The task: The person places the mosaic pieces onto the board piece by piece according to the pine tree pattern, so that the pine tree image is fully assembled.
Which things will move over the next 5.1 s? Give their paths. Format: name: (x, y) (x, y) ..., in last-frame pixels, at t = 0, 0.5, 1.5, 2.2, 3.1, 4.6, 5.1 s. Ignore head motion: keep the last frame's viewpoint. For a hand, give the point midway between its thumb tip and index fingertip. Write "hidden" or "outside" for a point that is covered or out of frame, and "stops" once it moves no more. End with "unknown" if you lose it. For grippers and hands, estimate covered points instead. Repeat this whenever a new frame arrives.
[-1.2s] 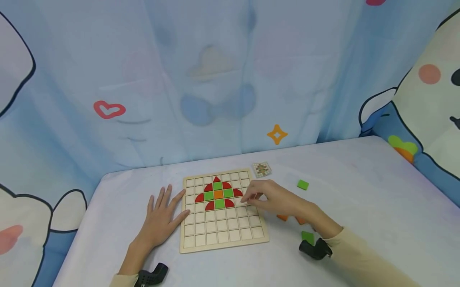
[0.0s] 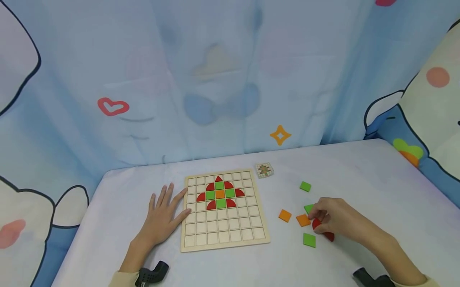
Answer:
red quarter-circle tile: (317, 224) (320, 224) (217, 210) (201, 218) stops
right hand: (321, 222) (324, 223) (229, 207) (212, 214) (213, 213) (310, 186) (314, 185)

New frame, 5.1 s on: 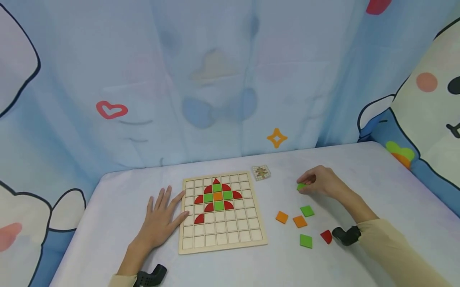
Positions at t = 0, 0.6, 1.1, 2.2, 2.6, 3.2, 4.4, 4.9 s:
green square tile: (302, 187) (302, 187) (288, 182) (209, 217) stops
right hand: (310, 187) (310, 187) (295, 183) (218, 212) (219, 214) (220, 214) (271, 220) (287, 215)

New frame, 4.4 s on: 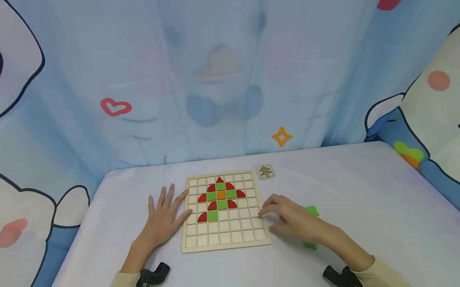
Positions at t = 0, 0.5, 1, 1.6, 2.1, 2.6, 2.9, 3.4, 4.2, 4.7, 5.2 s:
orange square tile: hidden (286, 216) (285, 216) (286, 215) (277, 216) (231, 211) (224, 214) stops
right hand: (275, 220) (291, 216) (293, 216) (295, 217) (286, 217) (242, 207) (233, 210) (232, 212) (232, 211) (234, 212) (259, 214)

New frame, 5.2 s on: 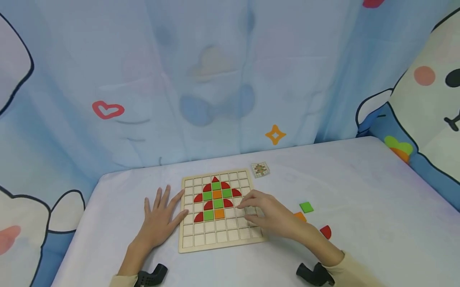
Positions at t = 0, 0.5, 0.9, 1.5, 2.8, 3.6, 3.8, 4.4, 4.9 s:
green square tile: (306, 207) (306, 207) (308, 206) (309, 206) (230, 212) stops
right hand: (254, 211) (304, 206) (314, 207) (314, 206) (239, 208) (239, 209) (240, 208) (265, 215) (326, 227)

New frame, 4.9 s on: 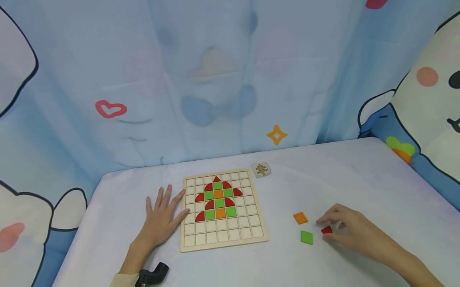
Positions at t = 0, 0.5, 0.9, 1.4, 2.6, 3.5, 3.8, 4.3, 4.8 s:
red quarter-circle tile: (327, 230) (326, 228) (324, 228) (299, 210) (242, 211) stops
right hand: (327, 228) (334, 227) (332, 226) (307, 208) (249, 207) (258, 204) (285, 218) (312, 236) (314, 236)

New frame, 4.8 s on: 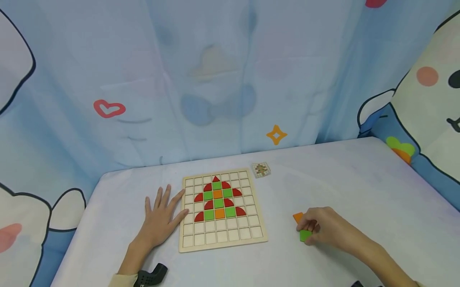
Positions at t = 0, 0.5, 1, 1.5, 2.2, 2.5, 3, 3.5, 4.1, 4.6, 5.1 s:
green square tile: (305, 236) (295, 234) (233, 222) (221, 226) stops
right hand: (313, 236) (301, 232) (243, 220) (230, 221) (230, 222) (231, 221) (231, 221) (245, 215) (295, 212) (308, 213) (308, 213)

